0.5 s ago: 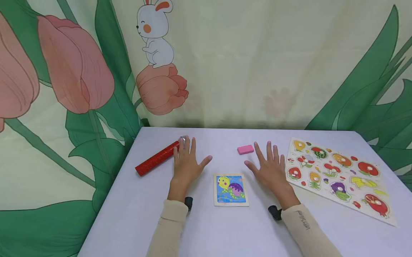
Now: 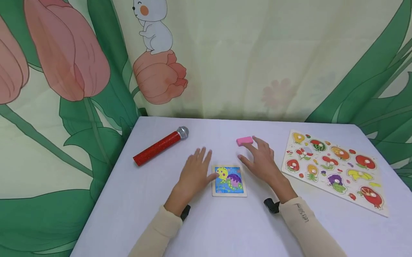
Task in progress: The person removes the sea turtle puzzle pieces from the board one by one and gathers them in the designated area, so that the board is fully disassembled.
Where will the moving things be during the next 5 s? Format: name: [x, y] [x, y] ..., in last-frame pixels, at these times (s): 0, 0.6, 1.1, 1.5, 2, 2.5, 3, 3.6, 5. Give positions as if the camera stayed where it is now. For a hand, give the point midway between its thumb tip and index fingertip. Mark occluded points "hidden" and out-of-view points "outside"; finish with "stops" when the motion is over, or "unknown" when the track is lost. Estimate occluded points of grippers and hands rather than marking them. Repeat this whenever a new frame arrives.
blue puzzle piece with turtle face: [220, 172] [220, 172] [219, 172] [218, 172] [219, 170] [244, 157] [246, 162] hidden [246, 162]
blue and yellow edge puzzle piece: [228, 171] [228, 171] [228, 171] [228, 171] [228, 171] [228, 171] [228, 171] [227, 171] [255, 161]
left hand: [217, 165] [240, 202] stops
right hand: [242, 152] [219, 173] [220, 173] [219, 173] [220, 172] [245, 155] [247, 159] [227, 173] [259, 159]

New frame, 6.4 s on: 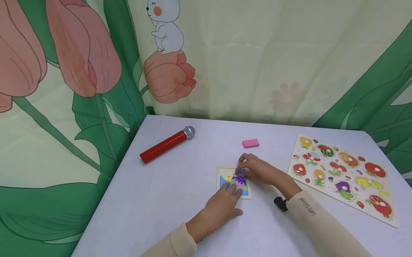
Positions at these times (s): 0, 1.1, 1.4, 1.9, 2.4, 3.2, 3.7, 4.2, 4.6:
blue corner puzzle piece with purple tip: [241, 173] [241, 172] [242, 171] [273, 161] [273, 164] stops
left hand: [244, 203] [246, 205] [246, 205] [246, 205] [245, 205] [244, 205] [242, 210] stops
right hand: [242, 177] [242, 174] [245, 169] [275, 159] [277, 163] [259, 165] [229, 178] [227, 181] [227, 182]

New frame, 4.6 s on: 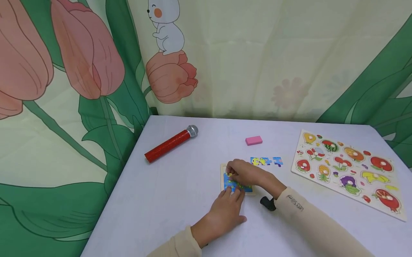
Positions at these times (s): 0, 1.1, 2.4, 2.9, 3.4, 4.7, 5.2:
blue puzzle piece with turtle flipper: [229, 178] [260, 170] hidden hidden hidden [257, 172] [257, 172]
purple and yellow center puzzle piece: [237, 178] [237, 178] [238, 178] [238, 176] [237, 175] [268, 172] hidden
right hand: [231, 179] [262, 169] [242, 174] [239, 178] [239, 177] [271, 171] [259, 173]

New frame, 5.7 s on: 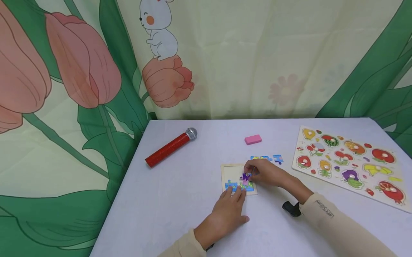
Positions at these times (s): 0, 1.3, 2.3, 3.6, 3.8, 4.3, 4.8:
purple turtle shell puzzle piece: [247, 176] [282, 169] stops
blue water corner puzzle piece: [230, 186] [230, 186] [230, 186] [231, 185] [251, 178] [262, 185] hidden
right hand: [250, 178] [286, 170] [249, 177] [236, 181] [253, 177] [264, 184] [250, 183]

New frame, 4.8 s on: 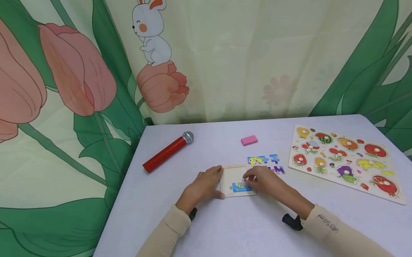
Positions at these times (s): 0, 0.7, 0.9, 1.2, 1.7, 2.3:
blue edge puzzle piece with green spots: [238, 188] [237, 188] [237, 188] [237, 187] [266, 177] hidden
right hand: [248, 183] [242, 189] [242, 189] [242, 185] [271, 175] unknown

